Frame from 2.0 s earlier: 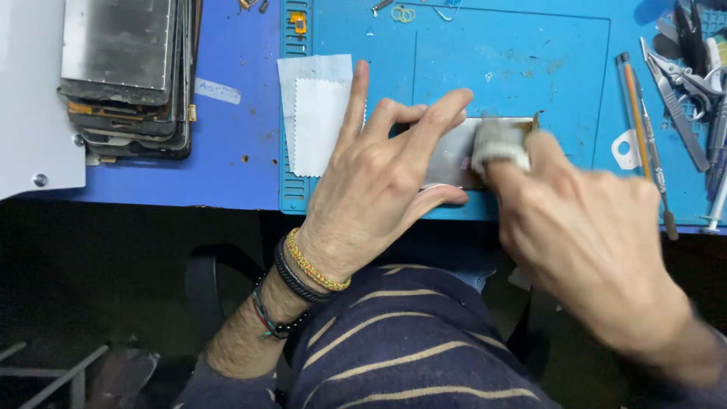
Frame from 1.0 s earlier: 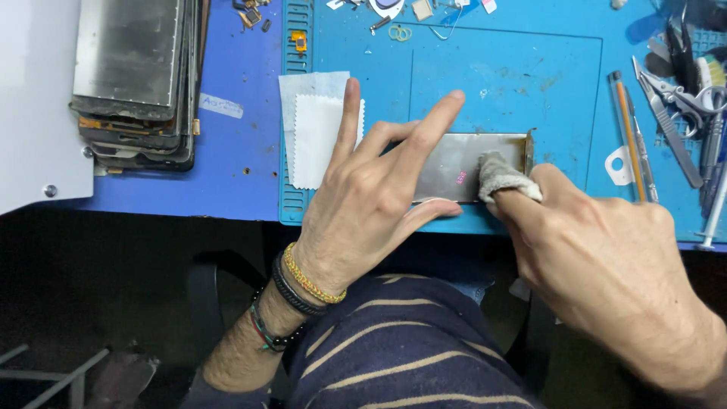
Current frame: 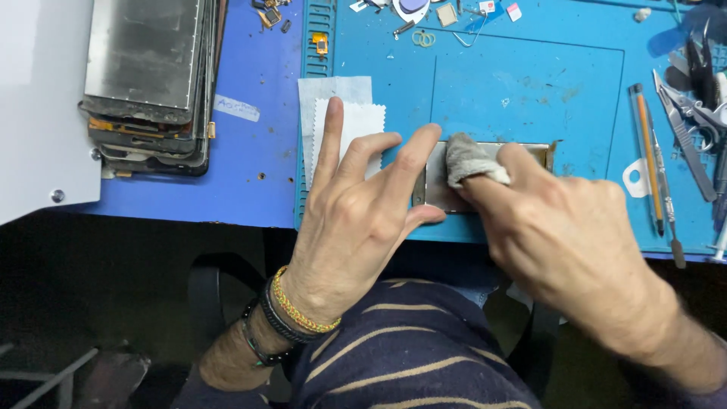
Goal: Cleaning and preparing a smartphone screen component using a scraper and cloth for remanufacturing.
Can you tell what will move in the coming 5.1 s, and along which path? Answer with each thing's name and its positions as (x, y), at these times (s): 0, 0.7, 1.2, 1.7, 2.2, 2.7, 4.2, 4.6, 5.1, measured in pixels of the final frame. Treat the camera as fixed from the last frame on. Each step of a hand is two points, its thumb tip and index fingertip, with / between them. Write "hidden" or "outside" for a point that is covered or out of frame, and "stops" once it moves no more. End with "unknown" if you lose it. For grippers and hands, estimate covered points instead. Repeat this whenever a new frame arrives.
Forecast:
grey cleaning rag: (471, 162) (454, 196) (450, 213) (498, 215) (461, 192) (511, 181) (696, 210) outside hidden
metal spatula scraper: (666, 193) (666, 193) (666, 193) (666, 193) (666, 193) (666, 193) (666, 193) (666, 193) outside
left hand: (444, 222)/(435, 121) (434, 215)/(393, 85) (444, 263)/(410, 125) (431, 260)/(430, 120) (430, 259)/(441, 134) (436, 250)/(433, 129) (472, 249)/(469, 128) (481, 225)/(466, 149) (460, 217)/(435, 127)
right hand: (514, 206)/(510, 193) (472, 221)/(467, 206) (471, 234)/(467, 217) (509, 262)/(500, 246) (504, 239)/(500, 221) (509, 222)/(513, 214) (658, 256)/(666, 226) outside (701, 193)/(706, 206)

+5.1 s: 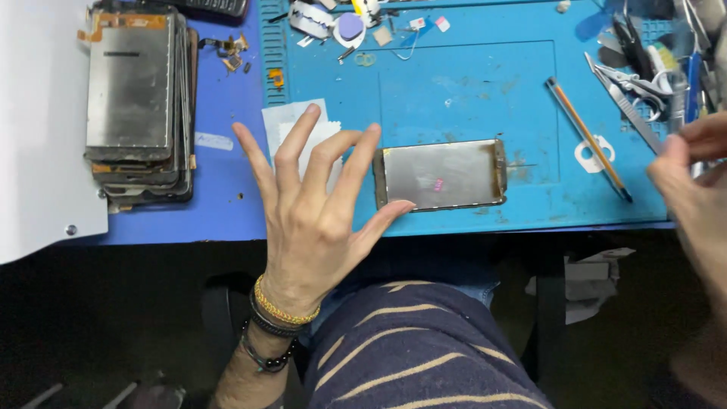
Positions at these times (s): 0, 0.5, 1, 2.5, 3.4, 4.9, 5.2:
metal spatula scraper: (678, 114) (489, 135) (476, 167) (476, 189) (471, 188) (479, 186) (471, 182)
left hand: (411, 206)/(372, 130) (396, 206)/(358, 157) (394, 223)/(368, 172) (376, 204)/(371, 189) stops
right hand: (645, 157)/(655, 169) (424, 139)/(452, 127) (418, 149)/(445, 152) (409, 156)/(438, 165) (404, 158)/(434, 172) (416, 157)/(445, 169) (408, 153)/(438, 163)

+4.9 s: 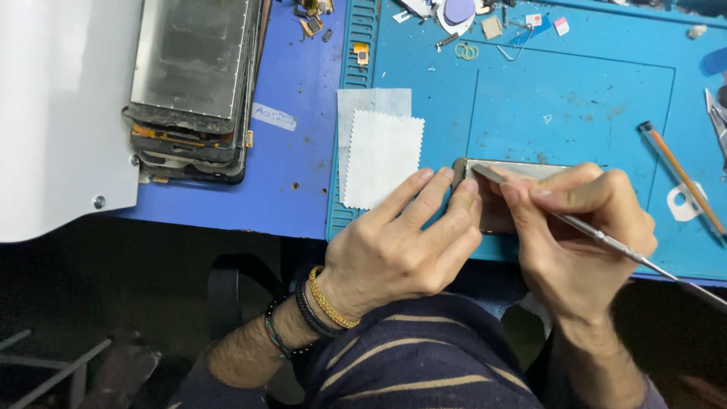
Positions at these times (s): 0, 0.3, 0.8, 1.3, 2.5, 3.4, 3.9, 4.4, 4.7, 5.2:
metal spatula scraper: (598, 235) (591, 230) (607, 243) (598, 233) (597, 245) (652, 267) (606, 268) stops
left hand: (460, 223)/(457, 208) (461, 226)/(460, 208) (463, 218)/(463, 200) (464, 214)/(464, 197) (463, 215)/(462, 199) (458, 296)/(449, 181) (430, 230)/(459, 201) (426, 225)/(456, 200) stops
right hand: (514, 181)/(550, 204) (508, 176)/(547, 197) (512, 180)/(552, 201) (527, 178)/(564, 201) (517, 175)/(553, 205) (564, 232)/(607, 242) (532, 241)/(573, 252) (525, 239)/(567, 248) (513, 239)/(557, 254) (515, 238)/(560, 252)

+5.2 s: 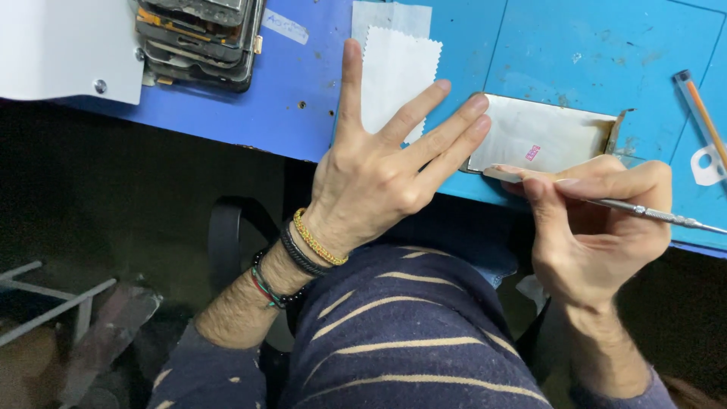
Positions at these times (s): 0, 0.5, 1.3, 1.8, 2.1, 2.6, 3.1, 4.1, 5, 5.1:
metal spatula scraper: (620, 206) (602, 208) (616, 203) (603, 207) (613, 208) (618, 207) (604, 205) (720, 226) (694, 229) (665, 229)
left hand: (436, 157)/(475, 124) (438, 156)/(477, 124) (439, 157)/(479, 126) (439, 158)/(477, 127) (438, 158)/(478, 125) (440, 160)/(477, 126) (443, 158)/(477, 129) (472, 180)/(498, 169) stops
right hand: (530, 174)/(577, 187) (522, 175)/(572, 184) (520, 172)/(569, 180) (523, 170)/(570, 183) (517, 170)/(563, 182) (525, 169)/(571, 181) (523, 166)/(571, 176) (634, 182)/(681, 205) (595, 188)/(643, 198) (589, 188)/(636, 201)

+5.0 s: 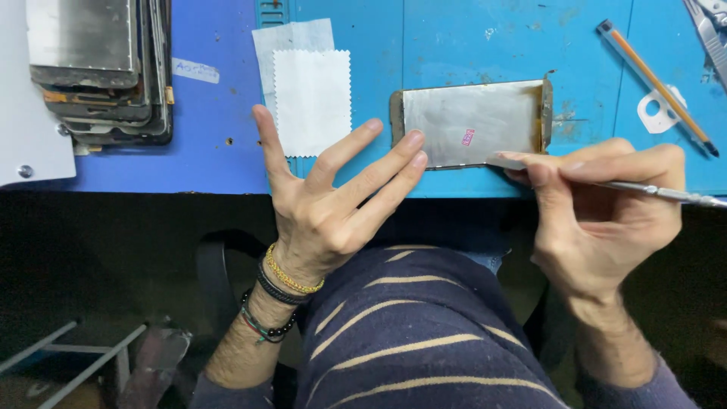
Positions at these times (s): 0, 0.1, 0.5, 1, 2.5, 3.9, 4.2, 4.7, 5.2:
metal spatula scraper: (630, 187) (604, 192) (671, 194) (669, 190) (592, 225) (537, 237) (555, 246) (559, 241) (541, 230)
left hand: (402, 180)/(422, 162) (401, 179)/(423, 162) (402, 177)/(419, 163) (402, 177)/(420, 163) (401, 194)/(427, 160) (422, 196)/(438, 176) stops
right hand: (529, 162)/(575, 164) (524, 163)/(569, 168) (577, 163)/(611, 174) (569, 163)/(611, 173) (508, 168)/(555, 180) (472, 179)/(510, 199) (474, 176)/(511, 199) (476, 175)/(516, 196) (473, 171)/(516, 192)

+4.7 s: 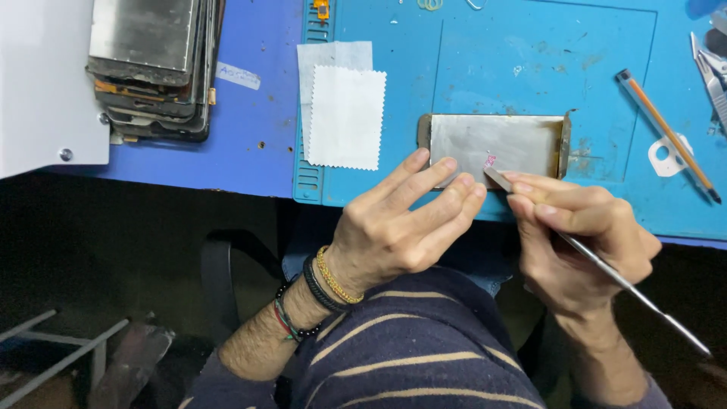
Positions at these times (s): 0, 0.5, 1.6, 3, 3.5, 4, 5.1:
metal spatula scraper: (593, 259) (577, 246) (602, 253) (607, 254) (603, 258) (590, 243) (600, 249)

